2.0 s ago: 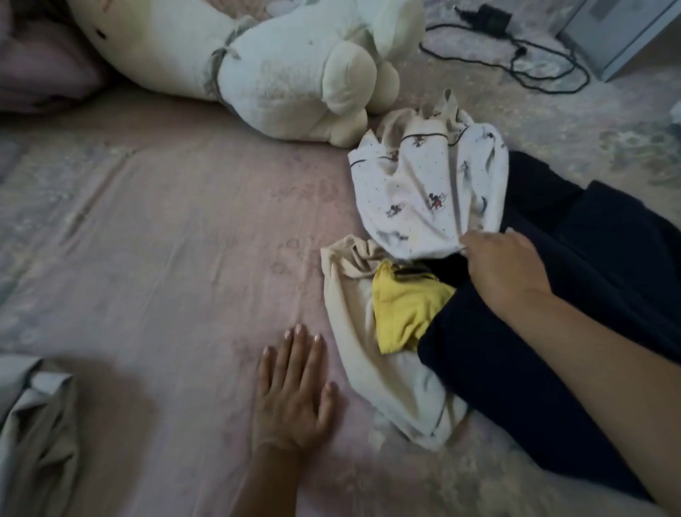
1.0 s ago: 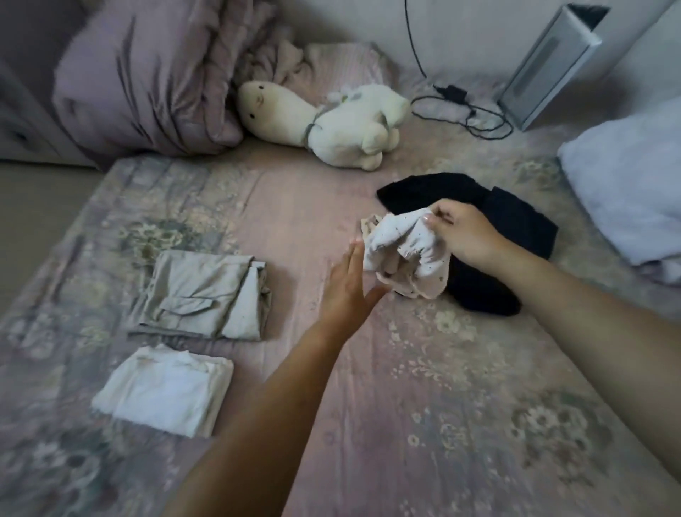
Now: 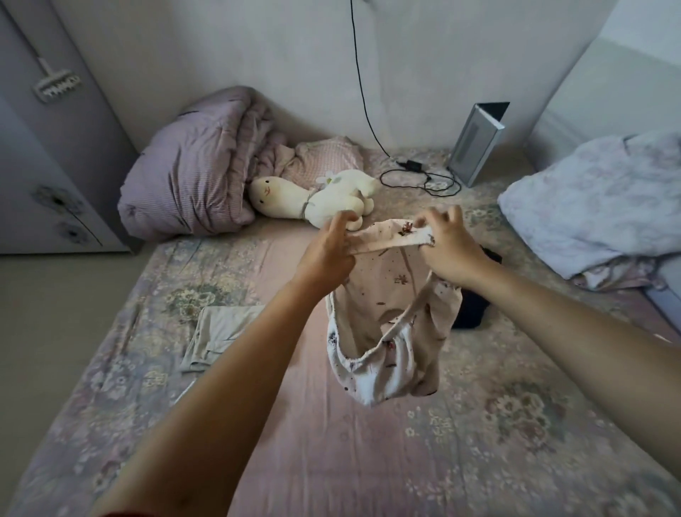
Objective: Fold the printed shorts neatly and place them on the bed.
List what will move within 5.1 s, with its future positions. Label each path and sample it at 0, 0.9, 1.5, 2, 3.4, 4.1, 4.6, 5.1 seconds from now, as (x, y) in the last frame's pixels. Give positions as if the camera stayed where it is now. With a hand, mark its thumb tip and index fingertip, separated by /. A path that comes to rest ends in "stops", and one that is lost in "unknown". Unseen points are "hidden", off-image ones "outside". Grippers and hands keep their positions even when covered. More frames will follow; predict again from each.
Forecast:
white Mickey print shorts: (388, 314) (379, 301) (413, 306) (413, 303) (422, 337) (410, 420) (391, 412) (389, 413)
left hand: (342, 257)/(350, 224) (314, 247)/(297, 228) (340, 257)/(349, 240) (344, 259)/(350, 254) (344, 323)/(344, 320) (337, 353)/(334, 353) (332, 346)/(328, 342) (371, 387)/(366, 372)
right hand: (427, 241)/(420, 227) (476, 236)/(459, 237) (476, 248)/(486, 249) (478, 264)/(475, 258) (491, 307)/(493, 310) (438, 331)/(442, 332) (409, 326)/(404, 323) (384, 376)/(381, 356)

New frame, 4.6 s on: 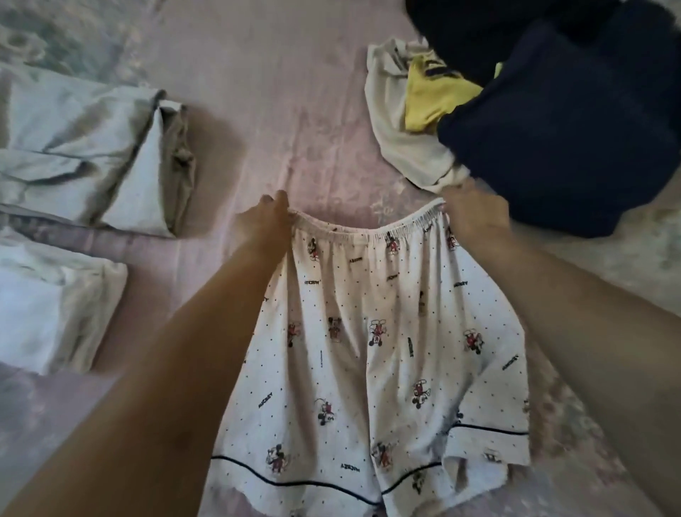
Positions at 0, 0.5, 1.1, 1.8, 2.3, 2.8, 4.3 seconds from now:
white Mickey print shorts: (370, 362) (366, 367) (364, 344) (364, 352) (356, 361) (358, 403) (405, 420)
left hand: (284, 215)/(279, 204) (345, 311)/(344, 277) (313, 311)/(301, 257) (249, 347)/(228, 318) (184, 421)/(164, 415) (421, 505)/(416, 470) (274, 481)/(253, 402)
right hand: (458, 207)/(449, 197) (375, 295)/(380, 256) (359, 258)/(358, 224) (291, 278)/(278, 253) (426, 419)/(431, 377) (509, 446)/(507, 415) (323, 425)/(319, 383)

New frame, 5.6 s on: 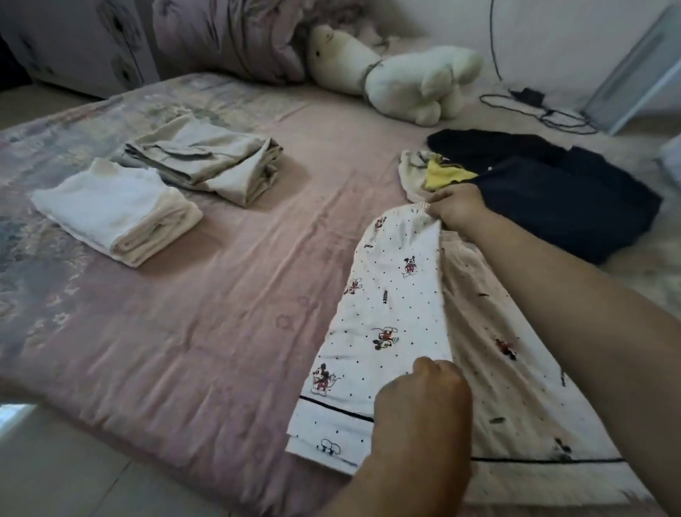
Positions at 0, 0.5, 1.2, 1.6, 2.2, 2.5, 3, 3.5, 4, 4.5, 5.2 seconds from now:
white Mickey print shorts: (436, 336) (457, 367) (489, 370) (496, 383) (504, 385) (505, 402) (485, 420) (501, 403) (464, 322) (458, 329) (454, 323)
right hand: (430, 213)/(430, 211) (491, 241)/(484, 238) (550, 444)/(531, 396) (597, 466)/(642, 496) (646, 475)/(670, 474) outside outside (620, 414)/(617, 423) (541, 280)/(549, 281) (451, 329)/(449, 294) (502, 381)/(470, 339)

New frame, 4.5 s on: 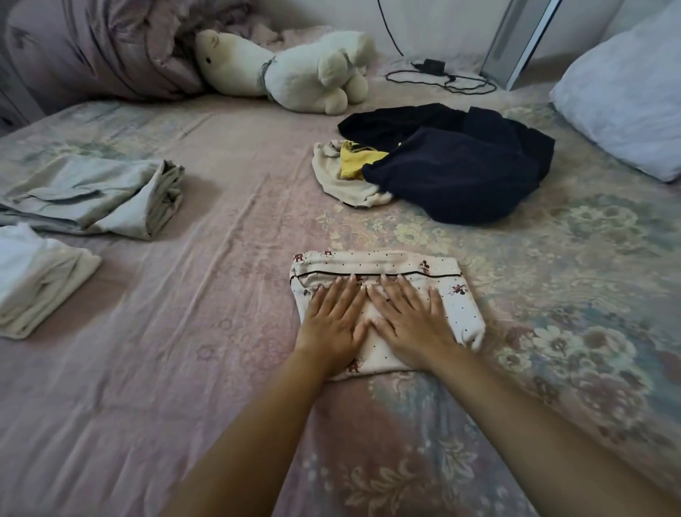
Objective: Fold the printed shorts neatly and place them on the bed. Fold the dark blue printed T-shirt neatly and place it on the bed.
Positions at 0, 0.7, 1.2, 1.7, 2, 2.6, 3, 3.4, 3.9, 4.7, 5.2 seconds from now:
white Mickey print shorts: (383, 311) (382, 311) (173, 328) (127, 347) (133, 293) stops
dark blue printed T-shirt with yellow sleeves: (460, 168) (460, 168) (460, 168) (460, 168) (460, 168) (460, 168) (456, 165) (448, 191) (442, 240) (395, 281) (399, 274)
left hand: (364, 324)/(354, 307) (328, 355)/(353, 334) (72, 375)/(111, 346) (235, 357)/(246, 314) (328, 259)/(321, 234) (327, 243)/(320, 224) (327, 241)/(319, 223) (325, 238)/(316, 222) (409, 316)/(413, 268) (343, 227)/(342, 189) (384, 346)/(397, 291)
right hand: (374, 315)/(371, 279) (430, 351)/(396, 319) (202, 397)/(184, 357) (288, 384)/(295, 332) (367, 270)/(371, 248) (371, 211)/(372, 192) (446, 201)/(441, 175) (441, 284)/(433, 241) (429, 303)/(424, 279) (461, 201)/(464, 208) (444, 293)/(434, 254)

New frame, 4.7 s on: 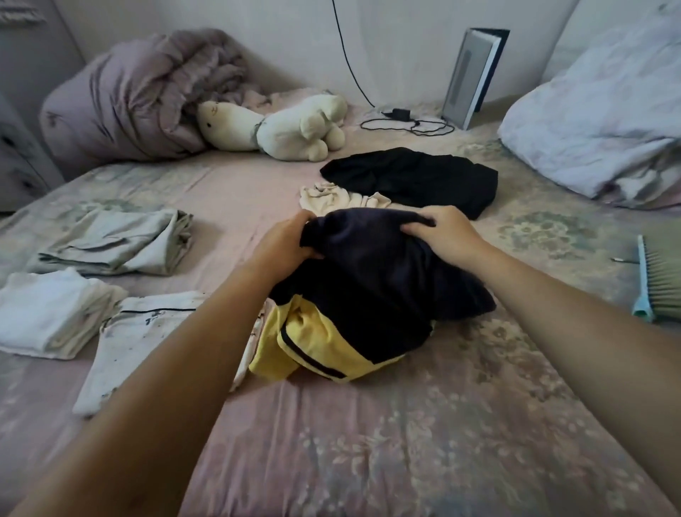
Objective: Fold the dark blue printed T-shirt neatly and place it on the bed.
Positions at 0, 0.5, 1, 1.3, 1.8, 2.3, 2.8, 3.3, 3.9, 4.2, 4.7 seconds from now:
dark blue printed T-shirt with yellow sleeves: (362, 288) (368, 284) (373, 176) outside outside outside outside outside hidden hidden hidden
left hand: (319, 250)/(316, 223) (359, 341)/(367, 298) (338, 146)/(355, 149) outside outside unknown
right hand: (399, 226)/(400, 230) (396, 292)/(395, 267) (412, 170)/(409, 172) outside unknown

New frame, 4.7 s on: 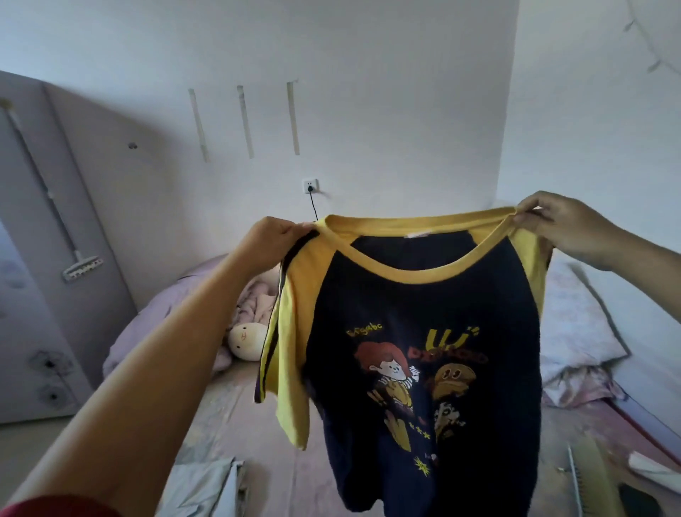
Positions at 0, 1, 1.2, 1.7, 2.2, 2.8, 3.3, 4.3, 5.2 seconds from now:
dark blue printed T-shirt with yellow sleeves: (420, 373) (464, 515) outside outside (447, 501) outside (437, 516) (440, 511) outside
left hand: (311, 222)/(284, 246) (350, 371)/(340, 392) (368, 404)/(358, 423) (390, 402)/(380, 416) (375, 410)/(371, 417) (369, 431)/(364, 425) (484, 473)/(476, 454) (524, 489)/(517, 472) (524, 504)/(526, 493)
right hand: (513, 214)/(513, 219) (586, 380)/(586, 376) (599, 402)/(600, 406) (504, 383)/(520, 392) (448, 403)/(458, 402) (463, 406)/(464, 412) (490, 453)/(489, 447) (541, 468)/(549, 464) (530, 481)/(530, 463)

